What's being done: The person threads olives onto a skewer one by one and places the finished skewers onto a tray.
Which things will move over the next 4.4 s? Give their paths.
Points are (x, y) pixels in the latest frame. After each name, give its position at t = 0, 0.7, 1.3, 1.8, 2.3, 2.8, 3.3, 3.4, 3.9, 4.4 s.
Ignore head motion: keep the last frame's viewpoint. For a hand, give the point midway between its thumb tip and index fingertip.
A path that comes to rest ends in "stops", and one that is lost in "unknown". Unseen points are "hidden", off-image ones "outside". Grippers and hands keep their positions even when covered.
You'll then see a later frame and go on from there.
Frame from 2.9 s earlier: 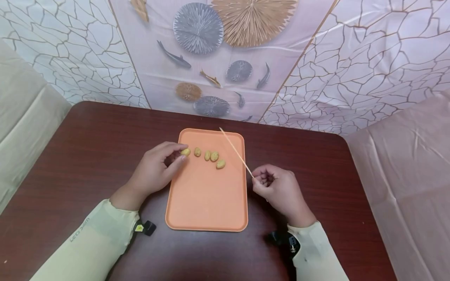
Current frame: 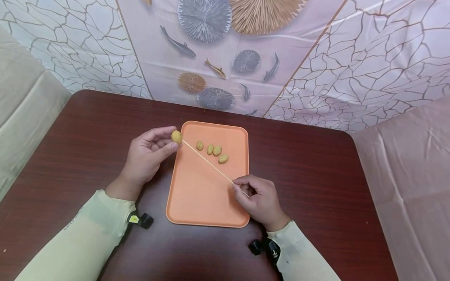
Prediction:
green olive: (176, 137) (177, 136) (181, 141) (186, 141) (179, 135) (178, 135) (177, 135) (178, 135) (176, 134) (178, 138)
left hand: (182, 138) (183, 138) (190, 145) (192, 143) (185, 137) stops

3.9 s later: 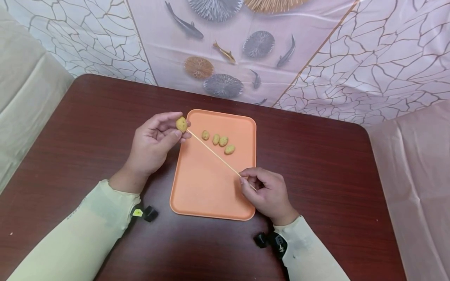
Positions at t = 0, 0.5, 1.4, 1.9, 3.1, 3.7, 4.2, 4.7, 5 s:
green olive: (181, 124) (183, 128) (182, 126) (182, 126) (190, 130) (200, 137) (208, 145) (215, 152) (221, 158)
left hand: (187, 124) (189, 127) (188, 127) (188, 128) (195, 134) (205, 142) (214, 148) (222, 155) (228, 161)

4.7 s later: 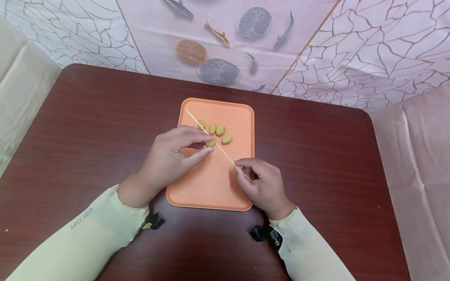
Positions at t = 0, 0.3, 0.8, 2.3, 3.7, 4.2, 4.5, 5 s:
wooden skewer: (219, 146) (219, 146) (218, 146) (253, 118) (247, 122) (234, 133) (224, 140) (222, 140)
green olive: (210, 143) (217, 150) (225, 157) (262, 140) (257, 143) (246, 151) (239, 156) (237, 156)
green olive: (227, 139) (227, 139) (227, 139) (229, 140) (221, 130) (199, 112) (190, 107) (189, 108)
left hand: (217, 146) (224, 153) (231, 160) (236, 141) (229, 132) (204, 112) (197, 107) (196, 107)
right hand: (239, 167) (240, 167) (239, 167) (268, 147) (264, 150) (254, 157) (247, 161) (246, 162)

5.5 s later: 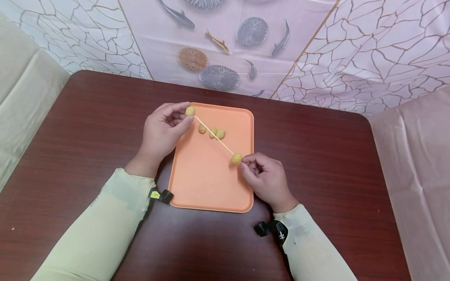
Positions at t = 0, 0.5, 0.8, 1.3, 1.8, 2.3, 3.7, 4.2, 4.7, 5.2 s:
wooden skewer: (222, 143) (223, 143) (223, 144) (222, 144) (223, 143) (224, 143) (227, 143) (227, 144) (226, 144) (231, 138)
green olive: (190, 112) (192, 114) (193, 115) (197, 120) (202, 123) (210, 128) (227, 145) (230, 149) (231, 150) (235, 144)
left hand: (197, 111) (198, 113) (199, 117) (204, 121) (209, 126) (216, 131) (234, 147) (237, 152) (236, 153) (227, 138)

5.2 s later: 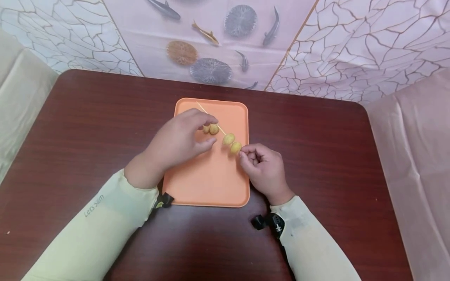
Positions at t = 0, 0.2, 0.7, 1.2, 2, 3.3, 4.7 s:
wooden skewer: (224, 133) (229, 129) (235, 125) (235, 125) (233, 126) (217, 137) (216, 138)
green olive: (236, 148) (240, 143) (244, 140) (244, 140) (242, 141) (232, 153) (230, 153)
green olive: (229, 139) (233, 135) (238, 130) (238, 130) (236, 131) (224, 144) (223, 145)
green olive: (214, 129) (214, 129) (215, 129) (216, 129) (212, 133) (180, 105) (185, 111)
left hand: (220, 133) (221, 130) (218, 130) (218, 131) (221, 136) (186, 104) (192, 111)

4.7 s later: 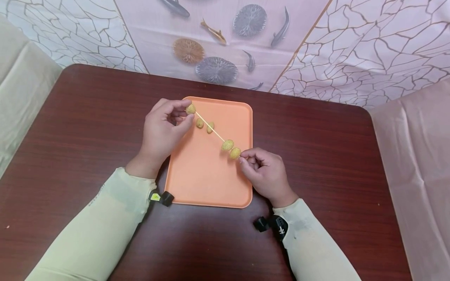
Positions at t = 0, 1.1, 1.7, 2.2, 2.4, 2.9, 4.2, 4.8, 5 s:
wooden skewer: (221, 138) (222, 139) (224, 138) (224, 139) (224, 139) (224, 139) (239, 122) stops
green olive: (235, 153) (234, 153) (235, 153) (236, 152) (236, 152) (237, 152) (249, 140) stops
green olive: (227, 145) (227, 146) (228, 144) (229, 144) (229, 144) (229, 144) (243, 130) stops
green olive: (191, 109) (206, 124) (215, 131) (219, 135) (220, 136) (220, 136) (238, 120) stops
green olive: (210, 127) (210, 127) (210, 127) (210, 127) (210, 127) (210, 127) (210, 127) (215, 126) (220, 125)
left hand: (197, 110) (212, 125) (222, 133) (227, 137) (227, 137) (226, 137) (217, 125) (217, 128) (225, 126)
right hand: (244, 159) (243, 159) (244, 158) (244, 157) (244, 157) (247, 159) (256, 149) stops

